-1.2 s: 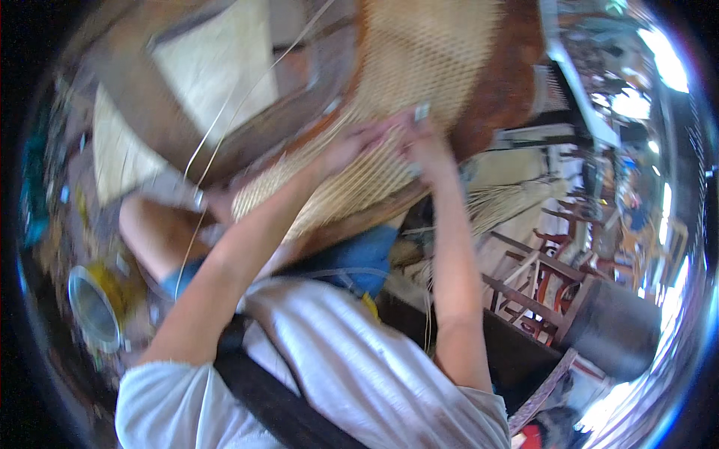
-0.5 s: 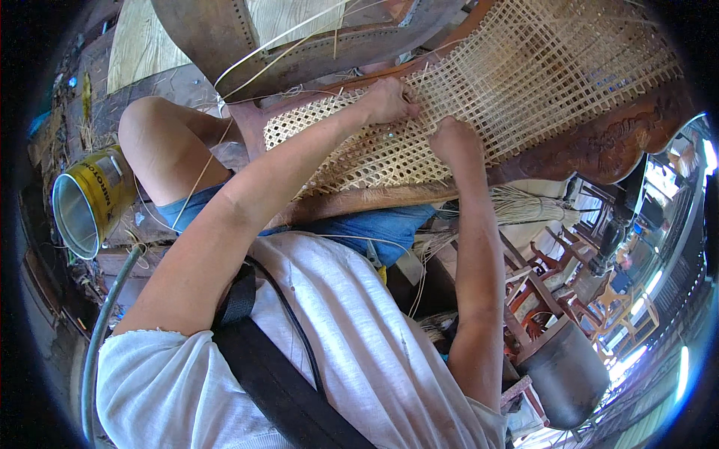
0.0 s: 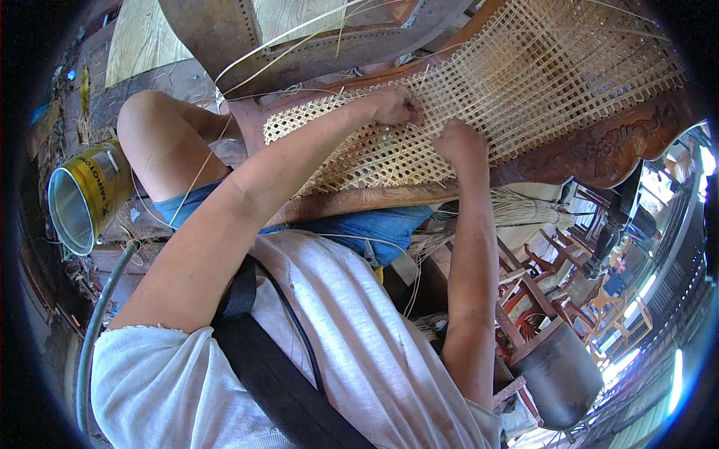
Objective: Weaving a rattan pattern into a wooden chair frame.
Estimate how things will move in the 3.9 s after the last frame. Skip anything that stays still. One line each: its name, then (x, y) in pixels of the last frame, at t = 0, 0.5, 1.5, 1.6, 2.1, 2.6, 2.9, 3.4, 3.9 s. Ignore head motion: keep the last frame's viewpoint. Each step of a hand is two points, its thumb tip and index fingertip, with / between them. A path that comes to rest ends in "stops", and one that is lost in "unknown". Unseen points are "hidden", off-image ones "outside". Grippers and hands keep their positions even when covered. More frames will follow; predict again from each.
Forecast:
thin rattan strand: (425, 127) (462, 129) (450, 143) (457, 138) (446, 141) (441, 137) (443, 139) (454, 138) (427, 130)
small metal weaving tool: (465, 134) (468, 135) (472, 150) (483, 150) (452, 150) (448, 147) (446, 146) (485, 154) (452, 129)
left hand: (419, 124)/(418, 119) (454, 133)/(451, 134) (431, 137)/(431, 131) (432, 133)/(431, 129) (444, 133)/(441, 134) (436, 130)/(432, 132) (436, 132)/(436, 132) (426, 131)/(425, 118) (416, 134)/(414, 124)
right hand: (438, 138)/(447, 136) (471, 139)/(484, 149) (469, 150)/(484, 153) (491, 155)/(507, 162) (461, 150)/(469, 153) (452, 145)/(458, 144) (456, 145)/(463, 145) (490, 158)/(504, 168) (441, 132)/(442, 129)

